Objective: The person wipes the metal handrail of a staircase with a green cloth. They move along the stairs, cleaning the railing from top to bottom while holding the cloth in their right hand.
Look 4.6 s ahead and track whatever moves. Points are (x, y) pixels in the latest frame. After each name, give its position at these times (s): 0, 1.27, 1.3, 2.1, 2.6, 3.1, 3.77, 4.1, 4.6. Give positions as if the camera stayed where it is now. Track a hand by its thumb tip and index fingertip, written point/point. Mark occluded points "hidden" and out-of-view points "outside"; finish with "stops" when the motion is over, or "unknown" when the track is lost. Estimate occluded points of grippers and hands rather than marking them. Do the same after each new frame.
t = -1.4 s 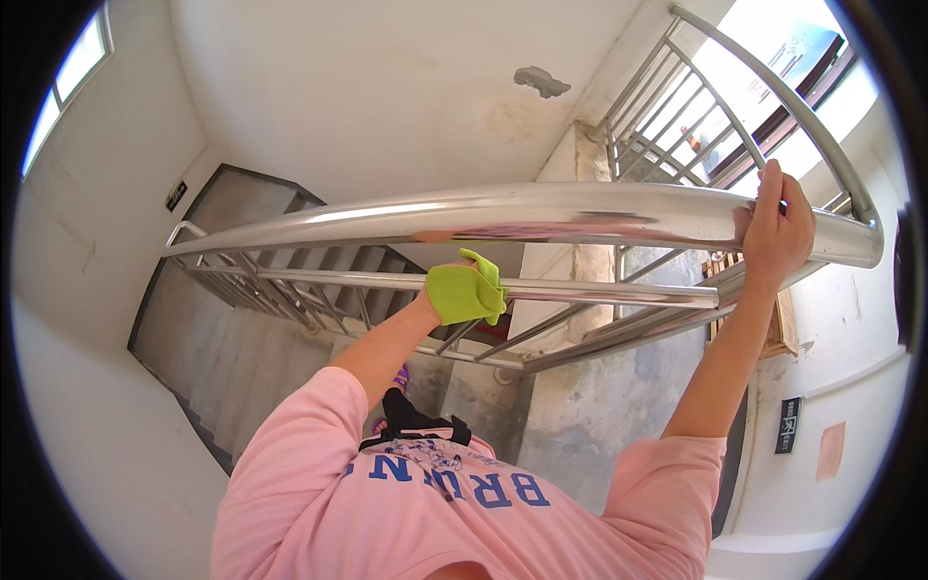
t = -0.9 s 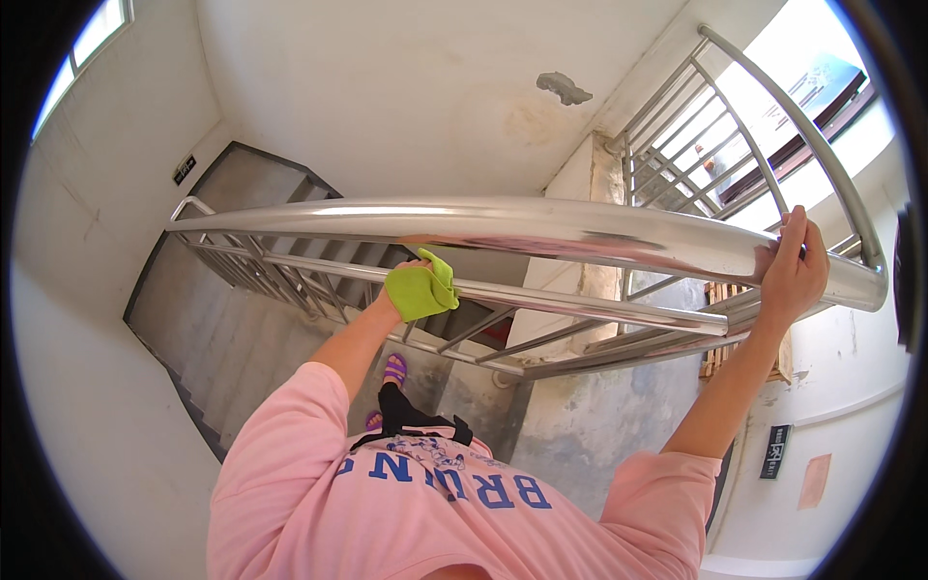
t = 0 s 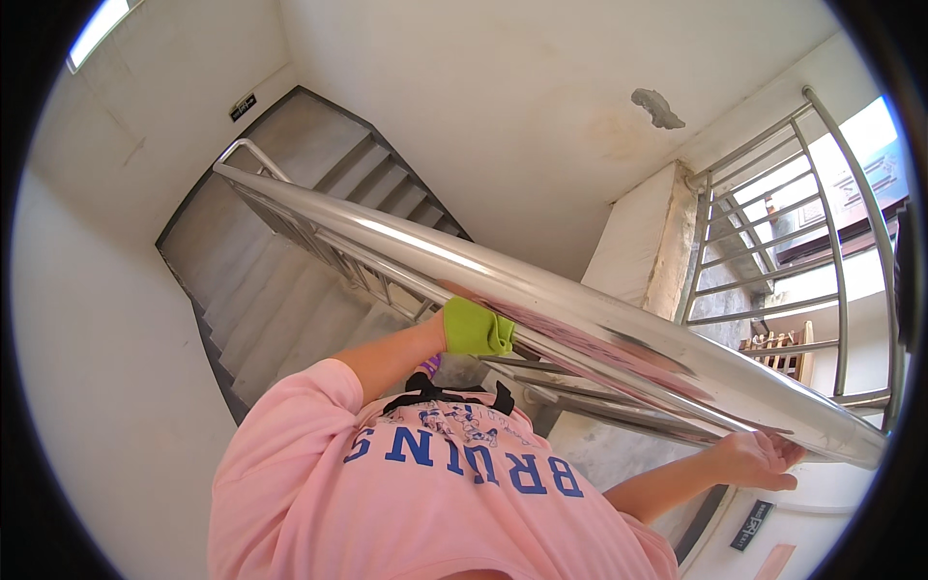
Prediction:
green cloth: (476, 328) (384, 286) (387, 285) (392, 268) (421, 279) (377, 259) (346, 245) (333, 239) (334, 242)
left hand: (495, 336)/(499, 323) (411, 277)/(418, 268) (412, 277)/(418, 269) (408, 275)/(402, 260) (434, 290)/(436, 274) (390, 272)/(391, 257) (363, 256)/(363, 244) (342, 243)/(344, 233) (348, 249)/(347, 229)
right hand: (793, 478)/(807, 442) (788, 429)/(799, 403) (787, 428)/(793, 409) (679, 363)/(693, 393) (672, 368)/(693, 392) (672, 365)/(690, 387) (675, 366)/(694, 387) stops

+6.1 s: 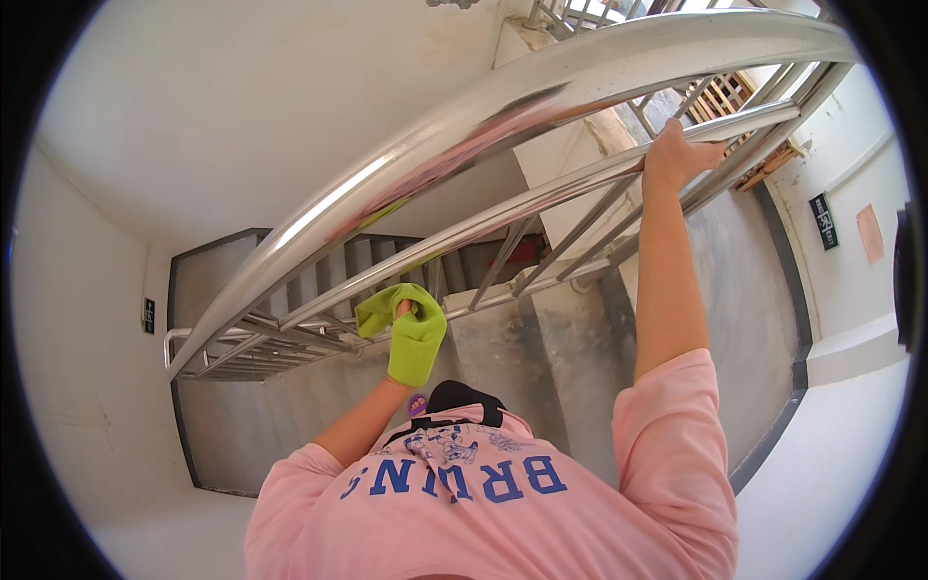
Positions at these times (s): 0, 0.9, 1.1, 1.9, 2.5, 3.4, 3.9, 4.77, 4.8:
green cloth: (409, 328) (428, 297) (425, 301) (505, 261) (475, 288) (351, 379) (166, 289) (231, 393) (212, 380)
left hand: (399, 302)/(401, 293) (440, 289)/(444, 283) (440, 290)/(440, 280) (521, 242)/(527, 236) (492, 269)/(494, 266) (378, 369)/(378, 359) (129, 301)/(145, 249) (192, 392)/(201, 364) (178, 386)/(186, 352)

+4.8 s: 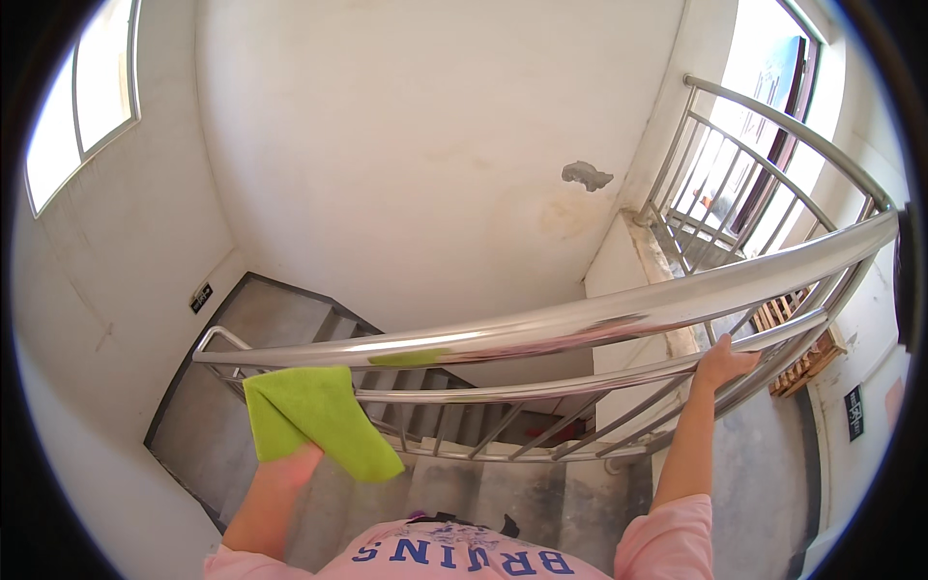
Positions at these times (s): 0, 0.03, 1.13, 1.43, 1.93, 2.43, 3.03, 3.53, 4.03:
green cloth: (316, 416) (311, 397) (449, 351) (407, 361) (468, 367) (503, 354) (444, 350) (394, 354) (437, 348)
left hand: (281, 393)/(303, 380) (277, 382)/(299, 363) (445, 368)/(447, 317) (409, 370)/(409, 323) (470, 367)/(484, 328) (518, 343)/(529, 328) (449, 356)/(439, 319) (400, 360)/(387, 327) (430, 351)/(427, 322)

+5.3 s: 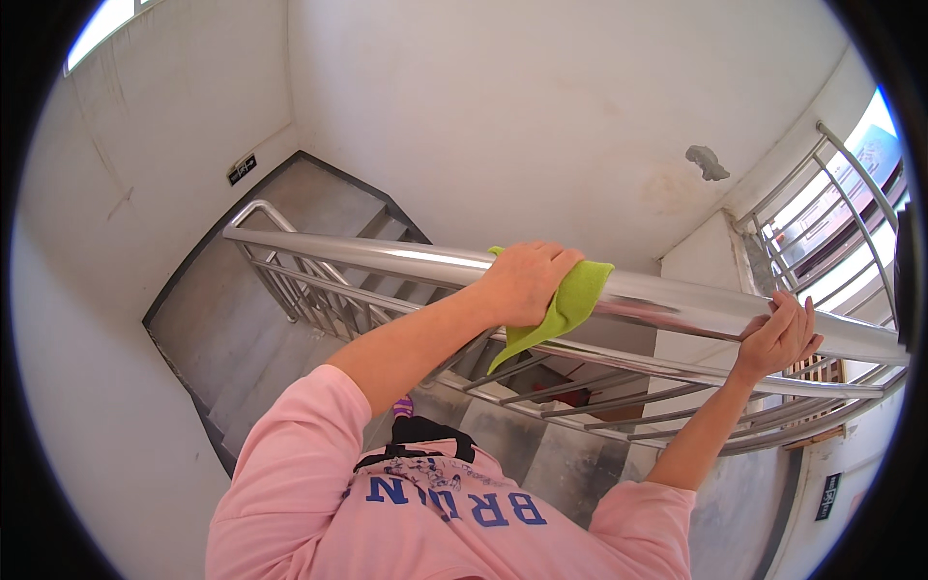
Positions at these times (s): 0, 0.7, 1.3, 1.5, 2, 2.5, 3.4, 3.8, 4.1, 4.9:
green cloth: (566, 302) (451, 280) (470, 295) (498, 298) (458, 286) (419, 276) (439, 258) (385, 254) (370, 253) (382, 271)
left hand: (560, 302)/(577, 259) (451, 286)/(467, 247) (472, 291)/(486, 255) (503, 286)/(513, 270) (459, 281)/(472, 272) (422, 282)/(440, 248) (434, 272)/(446, 249) (381, 265)/(386, 239) (375, 266)/(373, 230) (387, 273)/(401, 242)
right hand: (788, 305)/(774, 295) (796, 317)/(783, 302) (780, 365)/(787, 365) (785, 343)/(775, 310) (780, 338)/(778, 303) stops

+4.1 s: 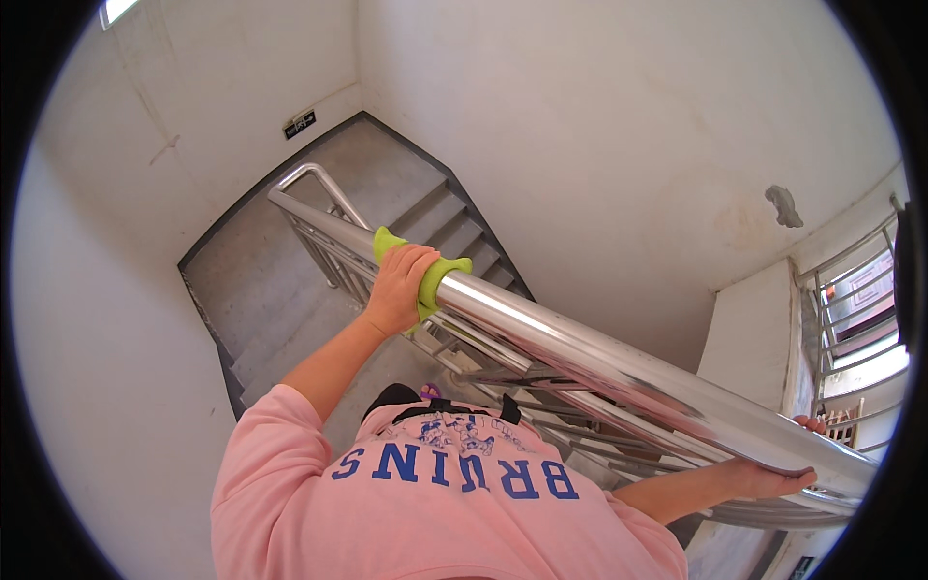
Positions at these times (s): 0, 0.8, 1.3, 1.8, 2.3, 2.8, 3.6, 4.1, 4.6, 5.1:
green cloth: (429, 275) (441, 298) (398, 275) (407, 270) (425, 279) (382, 255) (415, 281) (494, 298) (453, 277) (407, 262)
left hand: (434, 289)/(437, 252) (446, 301)/(467, 268) (403, 276)/(418, 248) (410, 268)/(417, 239) (449, 282)/(460, 262) (390, 254)/(395, 237) (420, 267)/(436, 244) (508, 275)/(516, 286) (458, 253)/(452, 264) (409, 261)/(420, 244)
right hand: (815, 472)/(825, 433) (813, 472)/(824, 433) (817, 474)/(830, 437) (805, 422)/(832, 419) (756, 340)/(773, 345) (756, 338)/(770, 344) (752, 335)/(762, 340) (753, 344)/(761, 350) (760, 349)/(766, 351) (759, 349)/(766, 351)

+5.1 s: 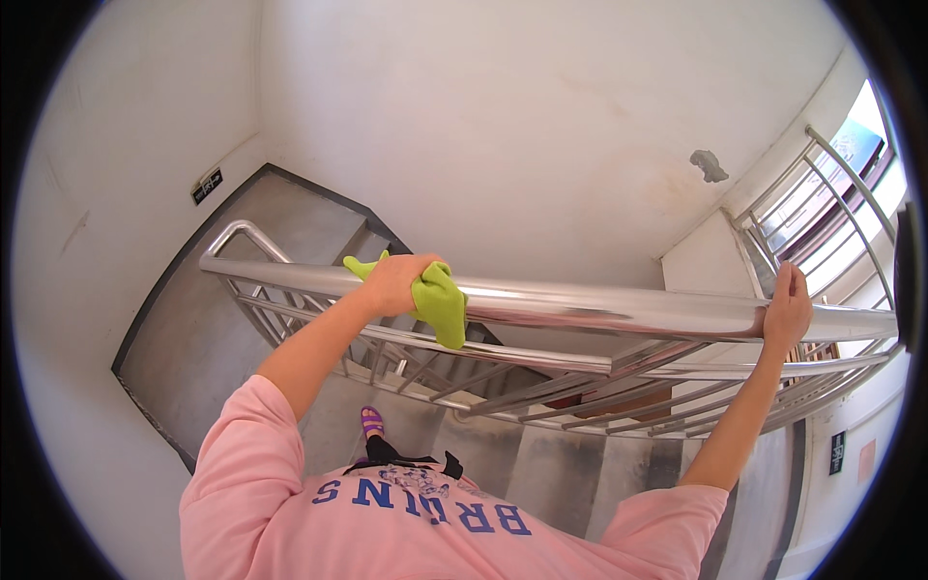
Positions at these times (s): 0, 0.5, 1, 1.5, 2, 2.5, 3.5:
green cloth: (434, 297) (399, 298) (405, 297) (501, 310) (501, 309) (456, 307) (399, 305)
left hand: (440, 295)/(441, 273) (413, 326)/(427, 267) (421, 318)/(423, 262) (519, 325)/(531, 269) (519, 325)/(530, 270) (471, 324)/(480, 269) (415, 310)/(413, 266)

